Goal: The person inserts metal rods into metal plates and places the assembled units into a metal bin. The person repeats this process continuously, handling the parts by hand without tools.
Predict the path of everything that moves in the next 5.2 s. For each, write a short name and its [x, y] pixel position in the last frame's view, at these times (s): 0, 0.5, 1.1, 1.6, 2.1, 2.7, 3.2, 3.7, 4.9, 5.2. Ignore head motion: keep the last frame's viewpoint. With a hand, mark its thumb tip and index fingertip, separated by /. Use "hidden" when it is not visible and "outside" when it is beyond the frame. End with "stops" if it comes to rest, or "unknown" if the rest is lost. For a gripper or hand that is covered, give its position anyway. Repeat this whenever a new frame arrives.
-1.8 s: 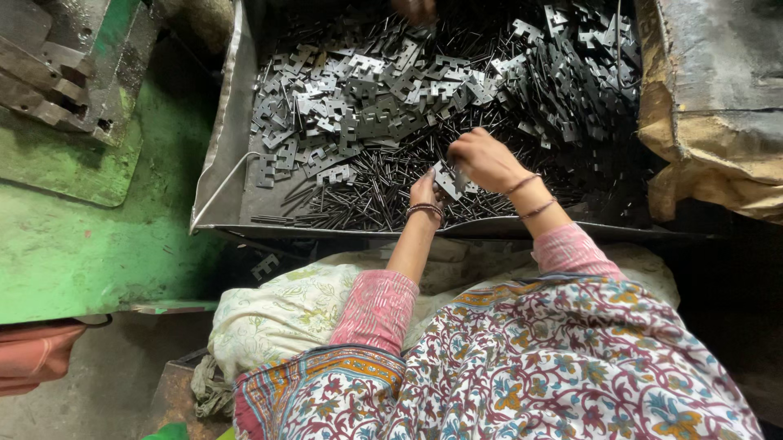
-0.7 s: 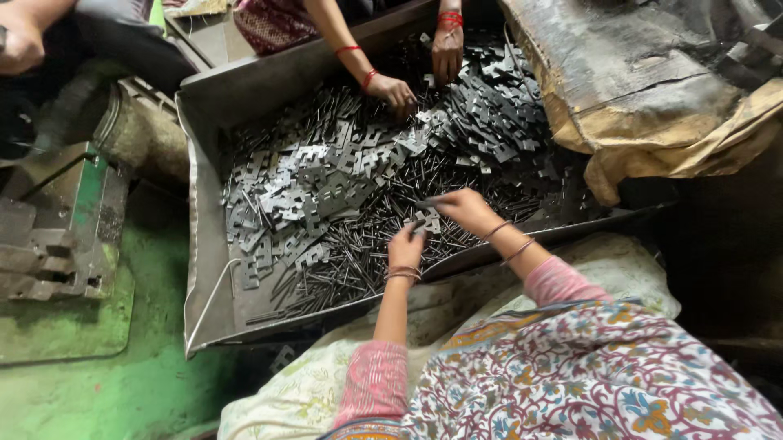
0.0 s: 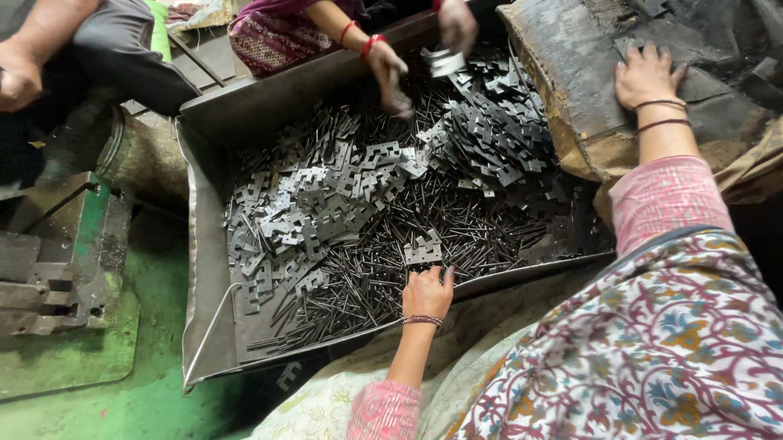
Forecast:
notched metal plate: hidden hidden hidden hidden hidden [346, 240] [363, 245] [400, 252] [396, 255] [395, 256]
left hand: [451, 269]/[439, 275] [459, 263]/[448, 267] [307, 281]/[308, 274] [302, 282]/[303, 278] [301, 274]/[291, 282] [344, 246]/[344, 241] [369, 246]/[362, 244] [405, 253]/[408, 251] [397, 257]/[394, 247] [398, 259]/[395, 250]
right hand: [617, 68]/[630, 47] [488, 203]/[476, 193] [453, 247]/[451, 241] [447, 250]/[443, 244] [448, 251]/[446, 246] [448, 250]/[445, 245] [450, 251]/[448, 246] [421, 270]/[423, 264] [502, 182]/[505, 172] [490, 199]/[498, 192]

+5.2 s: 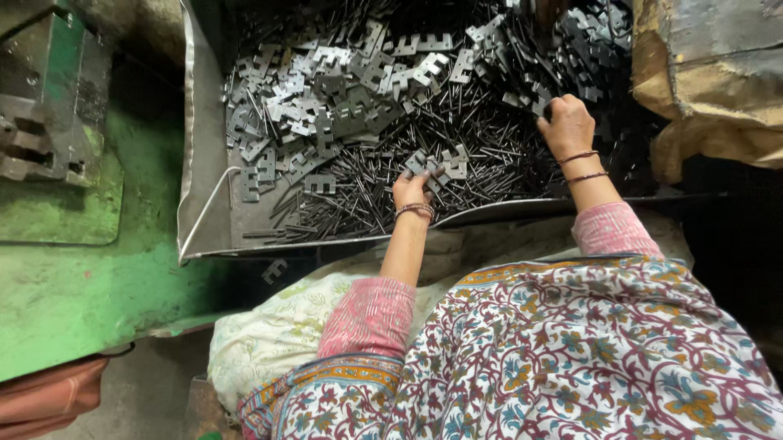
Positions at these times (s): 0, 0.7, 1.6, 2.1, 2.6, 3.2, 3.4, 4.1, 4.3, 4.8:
notched metal plate: [423, 169] [421, 163] [454, 150] hidden hidden hidden hidden hidden hidden hidden
notched metal plate: [319, 185] [319, 185] [319, 185] [319, 185] [319, 185] [332, 156] [338, 143] [370, 155] [379, 159] [403, 167]
left hand: [426, 172]/[424, 162] [419, 165]/[425, 163] [426, 164]/[434, 160] [437, 168]/[442, 163] [395, 159]/[397, 153] [312, 175]/[312, 172] [340, 153]/[339, 145] [397, 170]/[400, 169] [399, 167]/[405, 159] [405, 160]/[403, 154]
right hand: [539, 122]/[550, 116] [417, 171]/[443, 168] [461, 157]/[461, 138] unknown

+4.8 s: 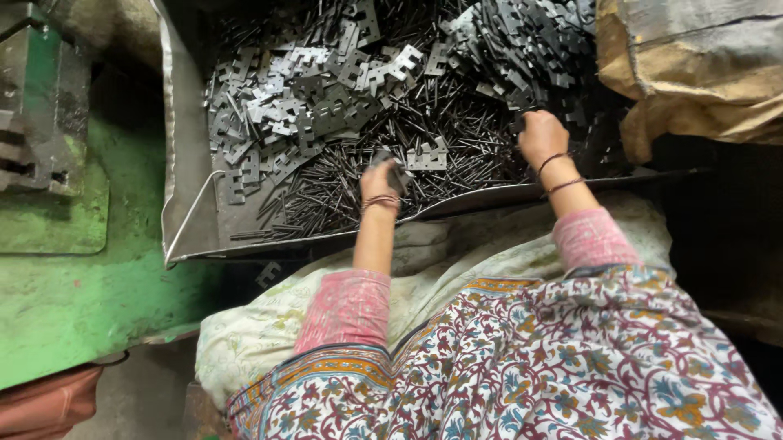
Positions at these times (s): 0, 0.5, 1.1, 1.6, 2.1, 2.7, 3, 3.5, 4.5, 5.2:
notched metal plate: [387, 165] [392, 163] [402, 163] [407, 162] [409, 160] [413, 178] [410, 168] [405, 161] [412, 157] [550, 27]
left hand: [390, 158]/[387, 152] [404, 160]/[401, 158] [414, 169]/[408, 157] [415, 158]/[414, 158] [417, 166]/[413, 156] [393, 157]/[411, 159] [399, 160]/[408, 157] [387, 157]/[410, 155] [402, 156]/[409, 155] [428, 157]/[432, 150]
right hand: [526, 128]/[522, 121] [520, 128]/[525, 122] [448, 175]/[447, 165] [451, 174]/[449, 164] [447, 159]/[439, 152] [414, 170]/[398, 166] [422, 166]/[419, 156] [401, 177]/[417, 165] [412, 174]/[423, 154] [554, 46]/[559, 37]

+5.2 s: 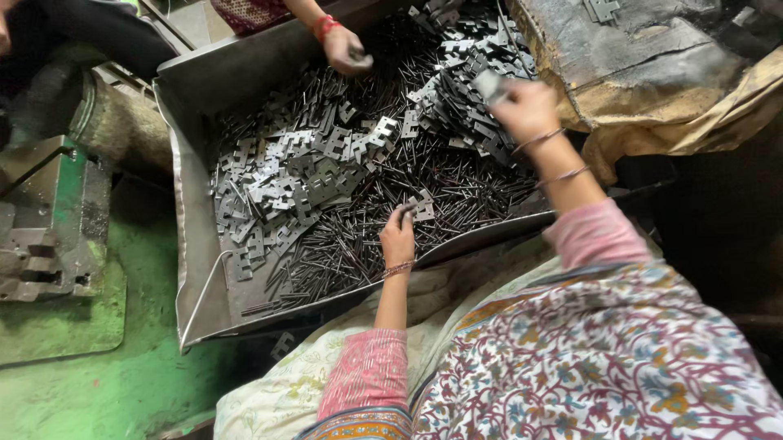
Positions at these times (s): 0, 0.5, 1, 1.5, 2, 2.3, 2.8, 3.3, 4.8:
notched metal plate: [489, 86] [657, 29] hidden hidden hidden hidden hidden hidden hidden
notched metal plate: [422, 213] [422, 213] [422, 213] [423, 214] hidden hidden hidden [383, 227] [403, 220]
left hand: [406, 212]/[409, 205] [410, 220]/[414, 213] [399, 214]/[397, 204] [414, 222]/[417, 210] [351, 212]/[348, 211] [332, 218]/[331, 215] [368, 219]/[374, 208] [375, 230]/[376, 228] [411, 220]/[411, 215]
right hand: [495, 101]/[499, 93] [661, 40]/[677, 24] unknown

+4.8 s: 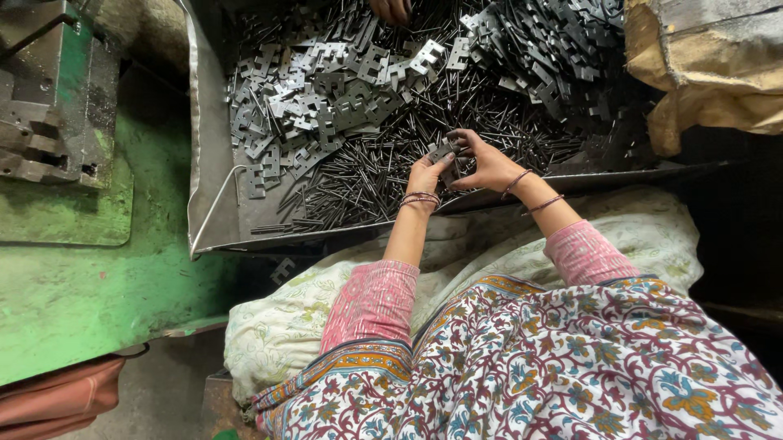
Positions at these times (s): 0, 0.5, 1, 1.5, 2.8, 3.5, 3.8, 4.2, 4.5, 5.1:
notched metal plate: [442, 154] [440, 172] [425, 172] [423, 168] [433, 172] [425, 161] [434, 166] [427, 177] [435, 170] [452, 153]
left hand: [450, 156]/[451, 150] [430, 156]/[435, 151] [419, 161]/[418, 154] [421, 158]/[419, 151] [409, 157]/[428, 153] [402, 150]/[424, 153] [404, 148]/[431, 147] [402, 148]/[426, 146] [407, 150]/[430, 150] [434, 151]/[439, 145]
right hand: [453, 189]/[448, 135] [455, 191]/[446, 136] [460, 159]/[459, 146] [544, 114]/[555, 103] [448, 153]/[432, 154] [442, 171]/[442, 163] [458, 132]/[451, 126] [432, 165]/[421, 163] [432, 153]/[420, 148] [458, 163]/[453, 145]

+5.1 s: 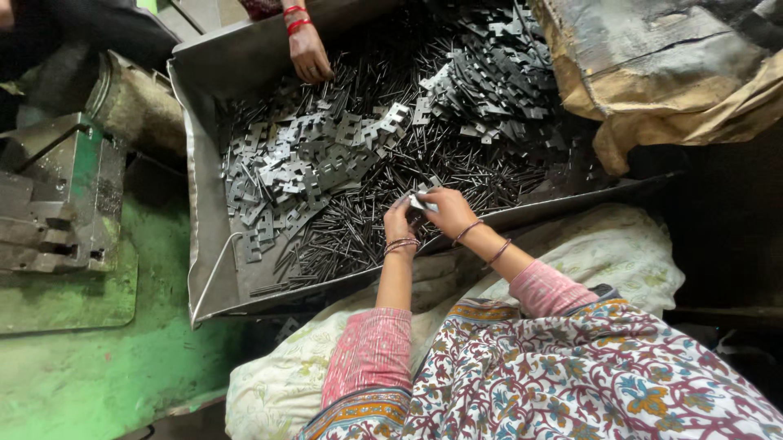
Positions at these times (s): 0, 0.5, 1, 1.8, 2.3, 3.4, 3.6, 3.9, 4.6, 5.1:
notched metal plate: [432, 186] [432, 186] [423, 195] [380, 203] [400, 206] [408, 208] [414, 207] [405, 201] [403, 200] [579, 9]
notched metal plate: hidden hidden hidden hidden hidden [439, 168] [418, 172] [398, 202] [398, 202] [573, 10]
left hand: [405, 200]/[410, 194] [408, 194]/[415, 187] [417, 202]/[415, 191] [373, 205]/[372, 200] [397, 208]/[395, 198] [400, 210]/[399, 200] [401, 208]/[402, 200] [397, 207]/[401, 198] stops

